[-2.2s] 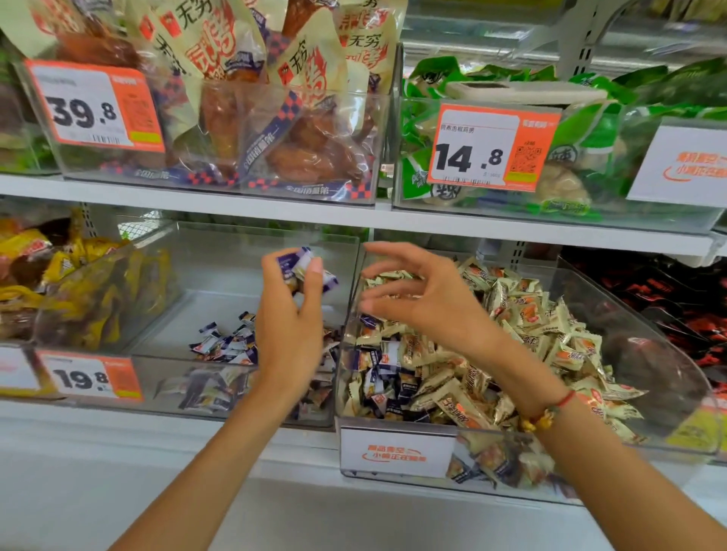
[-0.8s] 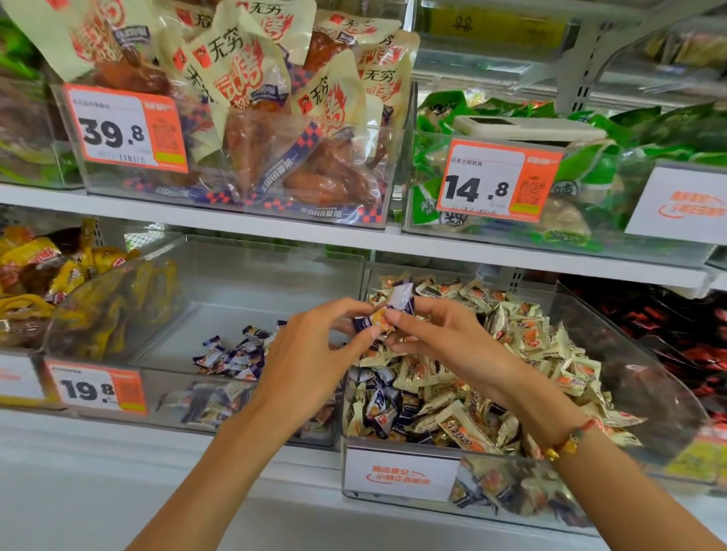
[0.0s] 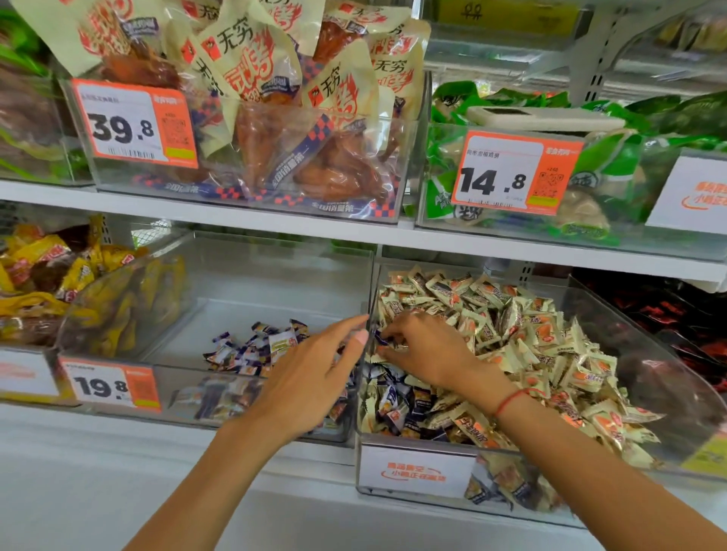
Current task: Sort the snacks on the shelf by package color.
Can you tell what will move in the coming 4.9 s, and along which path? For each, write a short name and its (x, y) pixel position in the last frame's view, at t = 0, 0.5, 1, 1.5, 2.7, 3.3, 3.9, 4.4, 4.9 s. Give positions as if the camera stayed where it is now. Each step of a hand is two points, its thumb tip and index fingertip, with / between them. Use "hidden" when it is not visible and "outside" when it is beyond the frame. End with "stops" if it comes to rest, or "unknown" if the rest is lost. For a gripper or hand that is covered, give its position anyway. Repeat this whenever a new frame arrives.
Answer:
small purple snack packet: hidden hidden hidden hidden (392, 409) (349, 275) hidden hidden hidden
left hand: (369, 333)/(374, 308) (375, 333)/(375, 310) (379, 330)/(379, 299) (394, 341)/(380, 303) (341, 320)/(344, 306) (356, 281)/(378, 280) (369, 329)/(363, 295) (388, 357)/(376, 301) (392, 358)/(379, 302)
right hand: (375, 346)/(376, 334) (370, 345)/(366, 314) (417, 311)/(408, 308) (448, 342)/(444, 346) (385, 408)/(380, 389) (366, 290)/(366, 284) (439, 427)/(408, 399) (420, 308)/(410, 289) (421, 443)/(380, 419)

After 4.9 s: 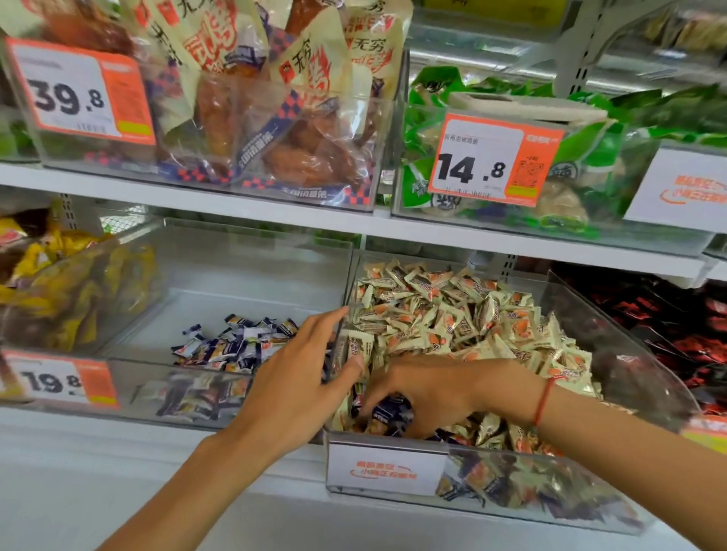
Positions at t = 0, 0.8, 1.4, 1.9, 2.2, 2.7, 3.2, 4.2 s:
small purple snack packet: (389, 411) (386, 296) (342, 291) (276, 336) hidden hidden hidden hidden
small purple snack packet: hidden hidden (371, 402) (371, 402) (375, 401) (366, 399) (348, 305) hidden
left hand: (365, 353)/(353, 294) (380, 315)/(375, 283) (345, 296)/(352, 291) (277, 334)/(272, 320) (307, 314)/(309, 284) (356, 338)/(365, 301) (362, 303)/(373, 300) (301, 327)/(305, 283)
right hand: (394, 439)/(353, 415) (386, 304)/(383, 297) (355, 298)/(347, 294) (374, 397)/(362, 380) (377, 393)/(375, 388) (367, 402)/(358, 383) (372, 328)/(362, 308) (341, 315)/(336, 293)

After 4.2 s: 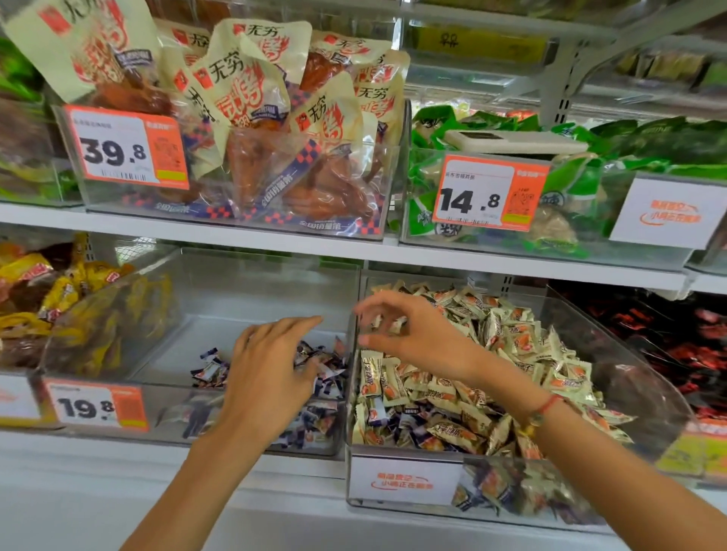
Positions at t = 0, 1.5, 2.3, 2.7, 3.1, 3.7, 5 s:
small purple snack packet: hidden (350, 334) (298, 323) hidden hidden hidden hidden
left hand: (319, 348)/(321, 307) (342, 332)/(345, 323) (297, 319)/(303, 315) (273, 320)/(287, 304) (390, 364)/(396, 329) (464, 375)/(477, 341) (457, 359)/(458, 341)
right hand: (357, 336)/(352, 315) (425, 434)/(385, 408) (388, 340)/(386, 311) (306, 335)/(296, 305) (447, 421)/(427, 390) (498, 330)/(488, 328) (495, 365)/(491, 354)

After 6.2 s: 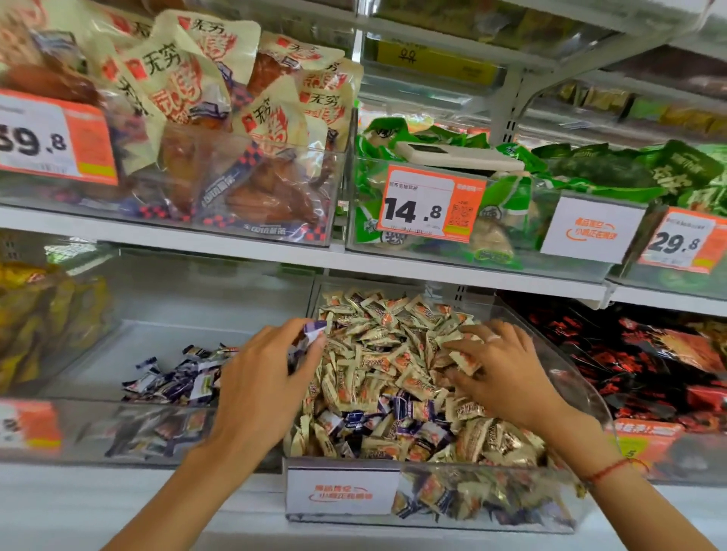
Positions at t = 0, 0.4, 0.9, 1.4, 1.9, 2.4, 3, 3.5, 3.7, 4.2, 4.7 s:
small purple snack packet: hidden hidden hidden hidden hidden hidden hidden (350, 337) (327, 335) (334, 351) (326, 357)
left hand: (327, 340)/(320, 326) (329, 342)/(323, 323) (307, 331)/(308, 315) (222, 359)/(225, 311) (272, 394)/(286, 369) (260, 353)/(260, 334) (400, 417)/(379, 393) (360, 354)/(353, 322) (338, 349)/(330, 320) (349, 363)/(342, 330) (340, 371)/(336, 340)
right hand: (442, 367)/(438, 337) (399, 418)/(386, 386) (367, 357)/(361, 349) (268, 357)/(250, 328) (423, 404)/(412, 360) (412, 380)/(401, 357) (423, 408)/(406, 387) (414, 417)/(404, 396) (394, 411)/(411, 408) (402, 409)/(403, 406) (397, 406)/(401, 408)

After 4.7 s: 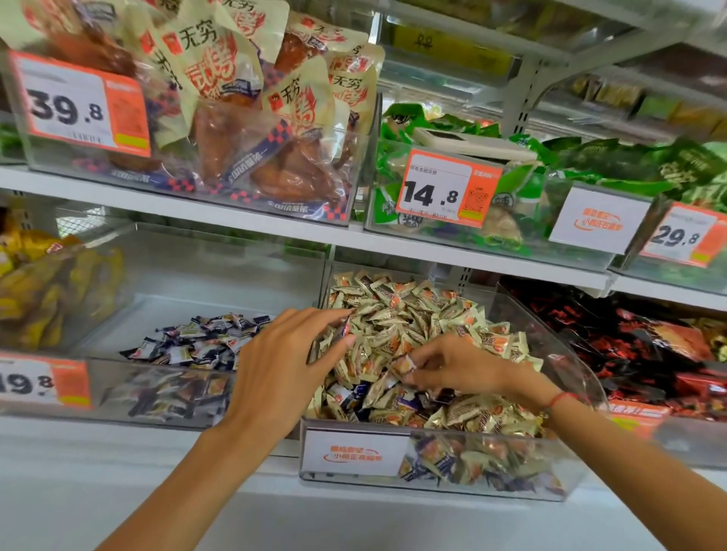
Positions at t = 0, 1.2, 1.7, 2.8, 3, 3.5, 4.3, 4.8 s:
small purple snack packet: (344, 328) (360, 333) (340, 327) hidden hidden hidden hidden hidden
bunch of purple-and-white snack packets: (403, 367) (426, 355) (428, 364) hidden hidden hidden hidden hidden
small purple snack packet: hidden hidden hidden hidden hidden (379, 354) (289, 306) (318, 315)
bunch of purple-and-white snack packets: hidden hidden hidden hidden hidden hidden (337, 386) (443, 353)
left hand: (359, 341)/(353, 314) (373, 347)/(368, 318) (353, 338)/(347, 309) (327, 338)/(332, 311) (326, 345)/(334, 314) (345, 337)/(342, 310) (297, 312)/(303, 301) (327, 316)/(331, 310)
right hand: (405, 380)/(408, 383) (399, 370)/(418, 382) (402, 386)/(407, 387) (377, 369)/(362, 362) (353, 394)/(352, 377) (389, 351)/(379, 355) (334, 385)/(327, 377) (426, 333)/(417, 346)

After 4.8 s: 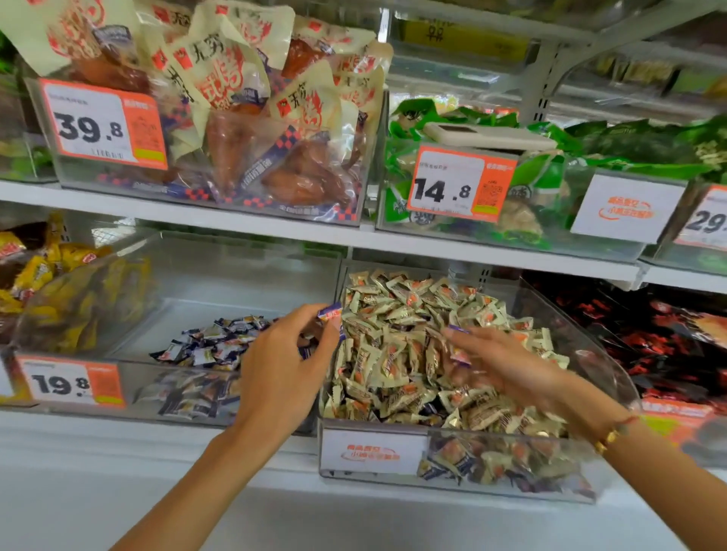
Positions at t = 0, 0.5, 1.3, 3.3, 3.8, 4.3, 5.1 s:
small purple snack packet: (329, 315) (342, 315) (265, 294) hidden hidden hidden hidden
bunch of purple-and-white snack packets: (459, 350) (439, 386) (330, 279) hidden hidden hidden hidden
left hand: (338, 315)/(342, 309) (350, 322)/(350, 307) (272, 298)/(270, 287) (338, 327)/(339, 298) (336, 341)/(339, 305) (338, 333)/(341, 295) (426, 373)/(401, 342)
right hand: (440, 330)/(432, 343) (439, 396)/(417, 392) (317, 280)/(318, 279) unknown

